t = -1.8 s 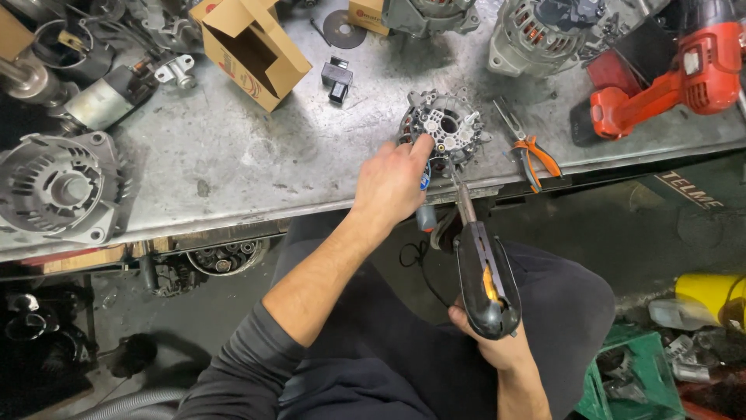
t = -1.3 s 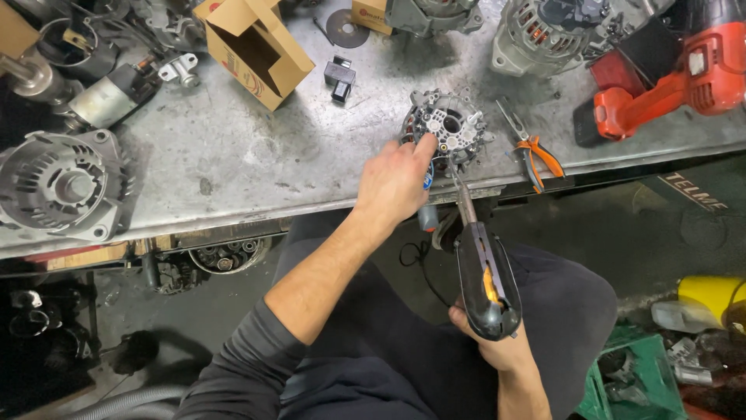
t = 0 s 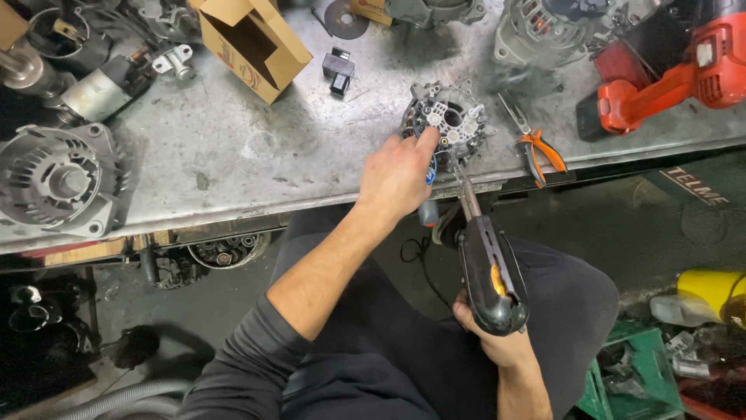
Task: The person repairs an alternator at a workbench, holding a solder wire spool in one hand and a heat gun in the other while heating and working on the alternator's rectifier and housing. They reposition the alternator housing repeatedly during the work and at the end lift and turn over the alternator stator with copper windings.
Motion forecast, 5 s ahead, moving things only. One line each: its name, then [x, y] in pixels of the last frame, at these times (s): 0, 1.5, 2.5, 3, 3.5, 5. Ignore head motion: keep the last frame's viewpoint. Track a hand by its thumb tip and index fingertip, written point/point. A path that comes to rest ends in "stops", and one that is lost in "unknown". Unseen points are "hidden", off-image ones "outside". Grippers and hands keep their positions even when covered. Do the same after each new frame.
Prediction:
black soldering gun: [491, 271] [612, 261] outside [736, 154] outside [738, 123]
blue solder wire spool: [431, 173] [318, 165] stops
alternator housing with rectifier and copper stator: [446, 124] [471, 115] [475, 111] [470, 120] [435, 137] [492, 133]
left hand: [418, 179]/[427, 145] [396, 173]/[375, 148] [450, 152]/[431, 98] [442, 161]/[425, 114] [409, 178]/[391, 138] [446, 109]/[449, 115]
right hand: [456, 306]/[462, 286] [567, 300]/[544, 259] outside [685, 162]/[697, 178] [705, 128]/[713, 162] [556, 132]/[531, 134]

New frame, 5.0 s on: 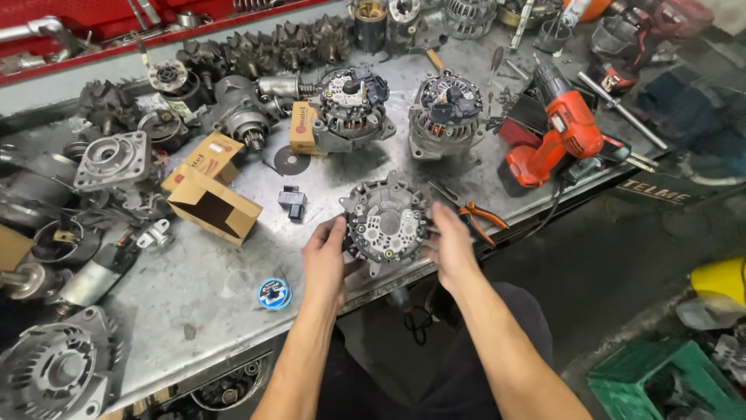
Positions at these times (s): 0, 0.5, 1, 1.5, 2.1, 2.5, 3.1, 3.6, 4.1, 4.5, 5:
alternator housing with rectifier and copper stator: [387, 223] [464, 334] [457, 342] [470, 344] [468, 345] [470, 347] [474, 344] [471, 341] [464, 361] [413, 362] [433, 336]
left hand: [339, 220]/[348, 220] [410, 347]/[398, 306] [403, 356]/[401, 323] [418, 374]/[405, 326] [418, 376]/[405, 330] [422, 378]/[408, 333] [426, 376]/[413, 332] [423, 372]/[412, 332] [393, 350]/[405, 313] [338, 337]/[377, 313] [290, 349]/[385, 302]
right hand: [438, 207]/[426, 210] [530, 323]/[498, 305] [533, 333]/[499, 305] [553, 339]/[507, 303] [548, 337]/[501, 304] [549, 337]/[501, 304] [550, 337]/[506, 302] [545, 337]/[502, 303] [537, 328]/[493, 304] [476, 328]/[441, 306] [481, 317]/[433, 306]

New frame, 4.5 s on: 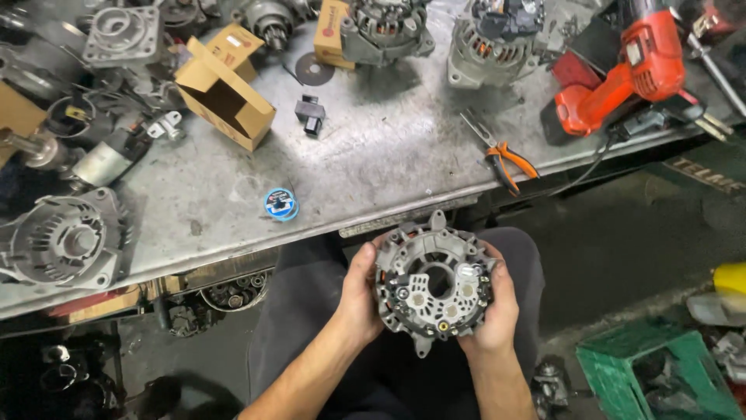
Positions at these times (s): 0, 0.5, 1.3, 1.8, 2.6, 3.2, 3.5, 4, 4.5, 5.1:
alternator housing with rectifier and copper stator: [435, 282] [460, 264] [533, 290] [526, 289] [527, 290] [517, 279] [532, 288] [451, 260] [447, 276] [370, 220]
left hand: [367, 243]/[407, 232] [322, 238]/[419, 218] [192, 330]/[424, 276] [215, 311]/[439, 310] [454, 325]/[466, 268] [456, 311]/[461, 293] [355, 242]/[356, 243] [359, 259]/[393, 247] [403, 297]/[399, 263] [318, 212]/[335, 186]
right hand: [506, 264]/[473, 239] [514, 254]/[466, 235] [529, 274]/[495, 252] [520, 266]/[485, 253] [554, 294]/[511, 265] [568, 292]/[520, 249] [548, 301]/[491, 249] [521, 275]/[466, 248] [505, 272]/[466, 252] [417, 173]/[379, 195]

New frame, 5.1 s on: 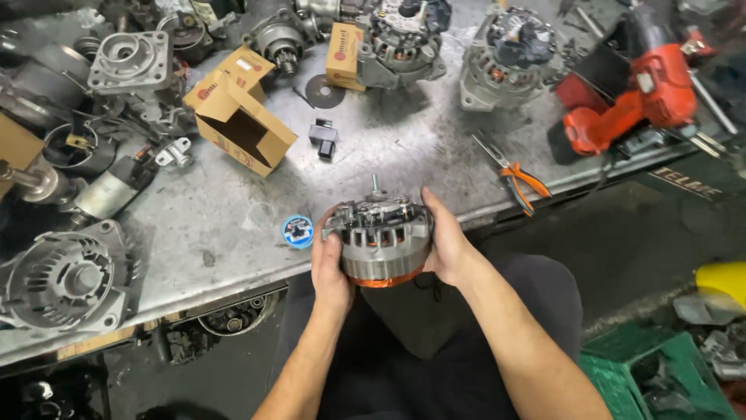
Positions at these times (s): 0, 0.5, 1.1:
alternator housing with rectifier and copper stator: [380, 239] [369, 210] [359, 210]
left hand: [329, 235]/[342, 205] [348, 206]/[330, 184] [321, 200]/[314, 182]
right hand: [426, 190]/[386, 212] [407, 182]/[400, 192] [394, 198]/[408, 192]

